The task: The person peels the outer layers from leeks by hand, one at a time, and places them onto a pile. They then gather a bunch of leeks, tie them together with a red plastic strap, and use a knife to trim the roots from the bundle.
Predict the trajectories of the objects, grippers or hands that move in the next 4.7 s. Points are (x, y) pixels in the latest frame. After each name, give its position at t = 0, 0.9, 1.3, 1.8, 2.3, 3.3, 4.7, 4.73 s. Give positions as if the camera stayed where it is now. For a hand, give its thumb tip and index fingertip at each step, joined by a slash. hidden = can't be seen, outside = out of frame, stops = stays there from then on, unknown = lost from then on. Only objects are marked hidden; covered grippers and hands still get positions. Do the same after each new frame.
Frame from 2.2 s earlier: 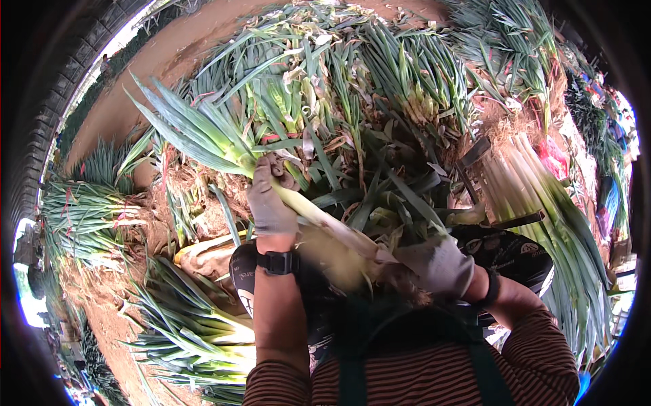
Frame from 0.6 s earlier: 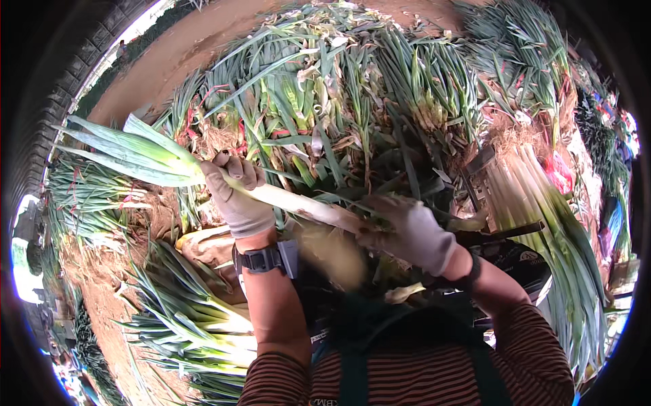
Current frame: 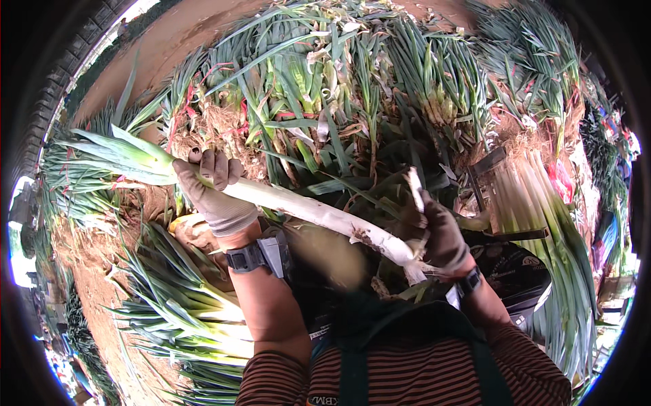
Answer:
long leek with white stalk: (259, 194) (294, 169) (306, 167) (314, 143) (343, 97) (279, 160) (280, 248) (275, 249)
long green outer leek leaf: hidden hidden (172, 146) (123, 137) (278, 221) hidden hidden hidden
left hand: (173, 166)/(193, 158) (245, 154)/(260, 147) (262, 156)/(262, 148) (339, 171)/(326, 175) (319, 236)/(331, 240) (318, 208)/(323, 202) (171, 204)/(208, 217) (171, 207)/(207, 218)
right hand: (425, 195)/(413, 207) (399, 259)/(396, 241) (388, 255)/(398, 237) (387, 217)/(402, 204) (409, 205)/(409, 193) (400, 254)/(375, 264) (361, 283)/(349, 277) (353, 288)/(354, 281)

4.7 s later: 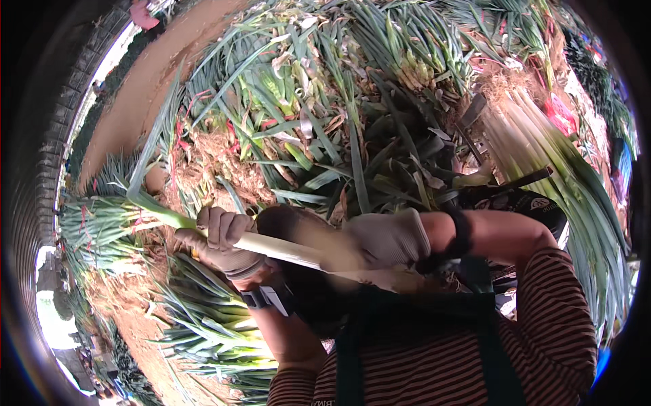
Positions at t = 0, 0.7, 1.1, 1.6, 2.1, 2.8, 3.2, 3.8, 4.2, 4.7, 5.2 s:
long leek with white stalk: (259, 245) (240, 238) (250, 250) (243, 254) (252, 257) (240, 266) (240, 259) (241, 259) (248, 263) (237, 275) (246, 274)
left hand: (173, 230)/(203, 232) (193, 247)/(198, 232) (235, 274)/(213, 251) (235, 269)/(211, 253) (226, 286)/(202, 270) (218, 290)/(196, 276) (211, 280)/(197, 270) (207, 283)/(199, 271) (197, 291)/(198, 280) (201, 307)/(187, 291) (228, 289)/(219, 278)
right hand: (331, 266)/(340, 261) (400, 249)/(389, 216) (298, 243)/(288, 222) (293, 226)/(293, 213) (416, 134)/(412, 135) (297, 236)/(297, 223) (311, 219)/(308, 202) (316, 218)/(320, 216) (407, 134)/(412, 125) (315, 224)/(313, 213) (325, 225)/(322, 216)

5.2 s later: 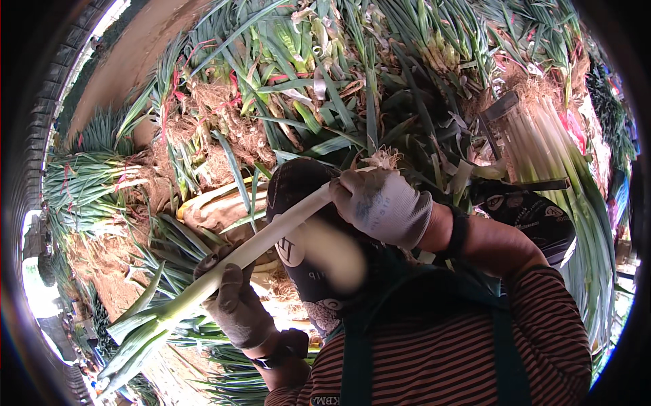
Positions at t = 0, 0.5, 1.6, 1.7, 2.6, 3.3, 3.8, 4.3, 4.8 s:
long leek with white stalk: (249, 251) (259, 239) (252, 235) (253, 234) (254, 237) (252, 243) (246, 252) (261, 267) (261, 274)
left hand: (225, 267)/(214, 253) (226, 271)/(207, 259) (219, 278)/(201, 262) (218, 277)/(202, 260) (225, 263)/(228, 248) (228, 267)/(214, 251) (225, 275)/(208, 263) (238, 262)/(236, 277) (245, 278)/(242, 299)
right hand: (348, 198)/(346, 187) (397, 136)/(390, 142) (379, 159)/(383, 144) (360, 169)/(360, 153) (338, 205)/(346, 191) (355, 194)/(356, 181) (360, 194)/(356, 181) (361, 174)/(362, 176) (349, 217)/(354, 197)

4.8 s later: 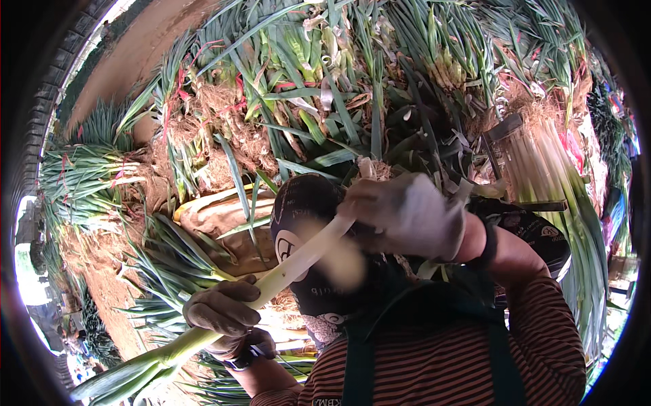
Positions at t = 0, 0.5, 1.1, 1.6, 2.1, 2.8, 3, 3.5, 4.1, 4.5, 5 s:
long leek with white stalk: (267, 288) (270, 296) (267, 286) (258, 279) (254, 260) (251, 266) (250, 269) (252, 269) (255, 274) stops
left hand: (249, 290)/(245, 311) (240, 318)/(239, 335) (245, 296)/(233, 324) (234, 289)/(219, 309) (230, 288)/(209, 268) (231, 310)/(199, 287) (205, 298)/(214, 274) (218, 294)/(207, 272) (226, 305)/(207, 281) (227, 309)/(207, 284) (228, 312)/(205, 289)
right hand: (357, 235)/(363, 215) (344, 234)/(347, 226) (387, 211)/(387, 192) (350, 231)/(349, 223) (369, 220)/(378, 209) (357, 210)/(351, 193) (355, 218)/(355, 200) (359, 223)/(358, 208) (362, 221)/(362, 209) (363, 222)/(361, 210) (369, 223)/(367, 210)

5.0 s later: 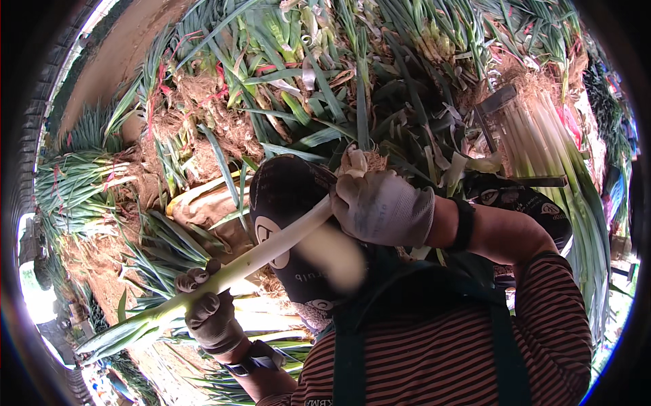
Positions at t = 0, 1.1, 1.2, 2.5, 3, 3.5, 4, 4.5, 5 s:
long leek with white stalk: (239, 268) (303, 246) (302, 245) (275, 197) (259, 266) (255, 256) (254, 262) (244, 237) (235, 247)
left hand: (215, 305)/(191, 283) (255, 238)/(233, 236) (254, 236)/(232, 234) (231, 272)/(222, 253) (235, 291)/(221, 277) (232, 291)/(210, 276) (224, 296)/(204, 278) (197, 273)/(211, 258) (185, 280)/(183, 260)
right hand: (353, 205)/(350, 191) (330, 219)/(332, 212) (330, 219)/(332, 211) (342, 191)/(351, 164) (371, 180)/(368, 159) (382, 107)/(397, 107) (368, 137)/(369, 133) (395, 125)/(405, 113) (396, 151)/(411, 141)

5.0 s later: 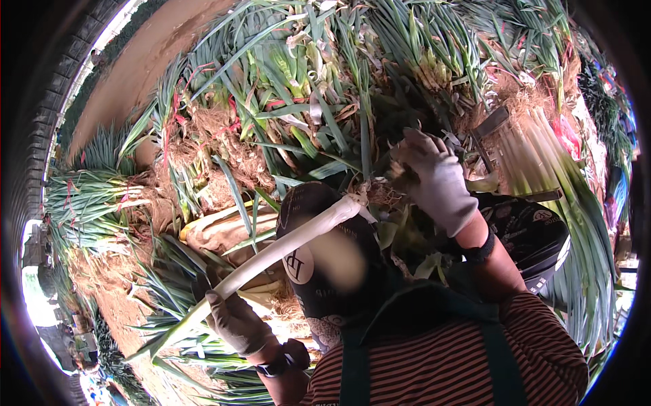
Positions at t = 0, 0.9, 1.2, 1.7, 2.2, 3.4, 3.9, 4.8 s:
long leek with white stalk: (249, 270) (233, 259) (234, 255) (237, 258) (230, 258) (225, 243) (227, 230) (221, 214)
left hand: (203, 298)/(200, 280) (196, 279)/(181, 272) (194, 273)/(188, 270) (191, 279)/(189, 274) (187, 272)/(184, 270) (185, 253)/(177, 243) (180, 236)/(177, 232) (190, 216)/(187, 208)
right hand: (394, 183)/(407, 172) (335, 224)/(333, 209) (352, 220)/(360, 213) (376, 199)/(374, 187) (345, 222)/(343, 208) (346, 213)/(343, 195) (349, 197)/(344, 180) (356, 197)/(354, 177)

